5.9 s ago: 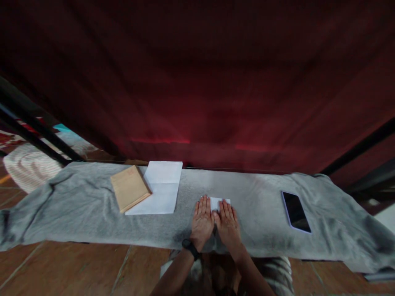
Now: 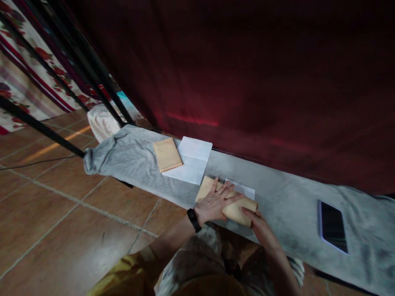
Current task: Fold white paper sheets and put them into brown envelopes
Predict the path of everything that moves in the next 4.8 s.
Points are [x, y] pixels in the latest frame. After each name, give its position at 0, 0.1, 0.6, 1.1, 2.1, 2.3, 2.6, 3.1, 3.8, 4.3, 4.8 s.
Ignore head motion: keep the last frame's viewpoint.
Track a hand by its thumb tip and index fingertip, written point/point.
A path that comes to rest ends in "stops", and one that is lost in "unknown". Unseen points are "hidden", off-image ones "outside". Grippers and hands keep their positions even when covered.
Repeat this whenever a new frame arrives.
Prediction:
small folded white paper: [241, 190] [241, 190] [237, 194] [251, 188] [244, 191] [243, 192] hidden hidden hidden hidden hidden
brown envelope: [225, 203] [225, 202] [196, 194] [196, 194] [214, 197] [215, 197] [217, 196] [218, 197] [233, 185] [239, 183] [234, 185]
left hand: [229, 222]/[244, 197] [229, 222]/[241, 195] [202, 204]/[205, 180] [202, 206]/[205, 181] [218, 214]/[225, 186] [219, 213]/[227, 186] [220, 212]/[230, 187] [221, 212]/[231, 187] [217, 194]/[209, 180] [241, 205]/[235, 198] [223, 197]/[225, 186]

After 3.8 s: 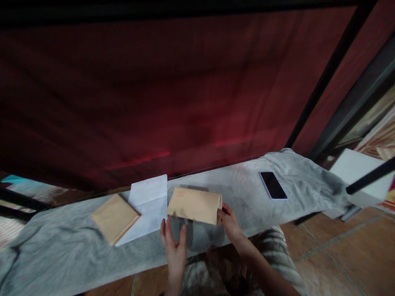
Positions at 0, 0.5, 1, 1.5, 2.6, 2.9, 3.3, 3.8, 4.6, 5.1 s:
left hand: [182, 227]/[170, 217] [208, 221]/[203, 216] [193, 223]/[192, 210] [207, 194]/[203, 186] [203, 225]/[208, 219] [201, 226]/[206, 217] [209, 212]/[209, 202] [204, 193]/[201, 185] [197, 226]/[194, 212] [196, 227]/[193, 213]
right hand: [217, 211]/[215, 209] [216, 214]/[215, 210] [220, 221]/[212, 215] [220, 222]/[211, 217] [219, 218]/[213, 216] [210, 233]/[203, 222] [208, 235]/[203, 225] [207, 236]/[200, 223] [213, 229]/[209, 216] [205, 228]/[201, 216]

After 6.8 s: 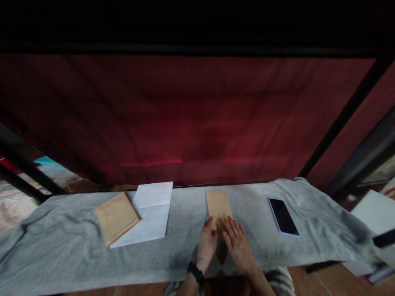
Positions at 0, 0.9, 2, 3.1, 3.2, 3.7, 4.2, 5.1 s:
brown envelope: [220, 212] [222, 215] [220, 216] [242, 211] stops
creased white paper sheet: [149, 210] [149, 210] [150, 213] [196, 213] [199, 212] [200, 213] stops
left hand: [213, 234]/[216, 220] [225, 205]/[226, 197] [164, 237]/[161, 229] [214, 244]/[218, 241] [216, 246]/[220, 240] [211, 244]/[217, 235] [179, 240]/[183, 228] [195, 226]/[190, 214]
right hand: [225, 237]/[223, 223] [223, 251]/[216, 237] [228, 241]/[224, 233] [247, 218]/[247, 216] [239, 221]/[237, 216] [222, 229]/[217, 221] [226, 234]/[217, 222] [216, 230]/[216, 218]

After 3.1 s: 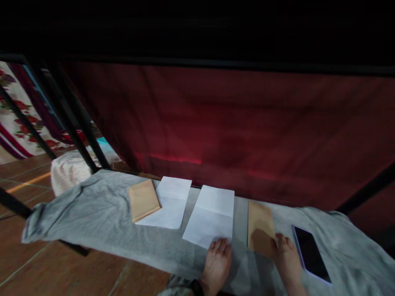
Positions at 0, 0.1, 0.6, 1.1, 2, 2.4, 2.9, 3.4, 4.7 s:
left hand: [226, 253]/[230, 251] [227, 255]/[233, 252] [223, 251]/[230, 245] [193, 237]/[197, 226] [209, 228]/[206, 215] [206, 229]/[204, 215] [207, 228]/[204, 214] [206, 228]/[203, 213] [213, 205]/[210, 196]
right hand: [266, 238]/[266, 235] [256, 237]/[254, 232] [236, 241]/[231, 231] [239, 247]/[231, 231] [229, 239]/[231, 227] [212, 218]/[213, 207] [227, 201]/[230, 195] [215, 201]/[217, 195] [218, 227]/[219, 216]

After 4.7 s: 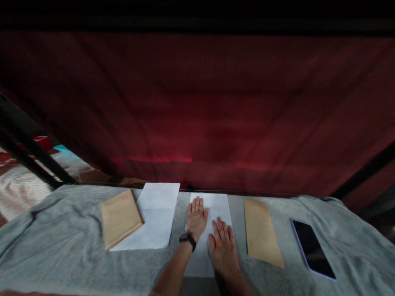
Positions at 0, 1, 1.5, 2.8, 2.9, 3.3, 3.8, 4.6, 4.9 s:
creased white paper sheet: [209, 229] [210, 229] [209, 230] [210, 247] [210, 242] stops
left hand: [206, 210]/[202, 200] [199, 253]/[199, 235] [186, 265]/[186, 247] [171, 275]/[177, 261] [177, 266]/[180, 252] [186, 247]/[186, 233] [196, 246]/[198, 230] [196, 239]/[191, 223] [196, 239]/[191, 223]
right hand: [212, 237]/[212, 223] [214, 255]/[215, 237] [226, 268]/[230, 247] [241, 270]/[236, 265] [240, 259]/[236, 257] [237, 247]/[235, 236] [224, 246]/[222, 233] [222, 236]/[227, 222] [216, 237]/[221, 223]

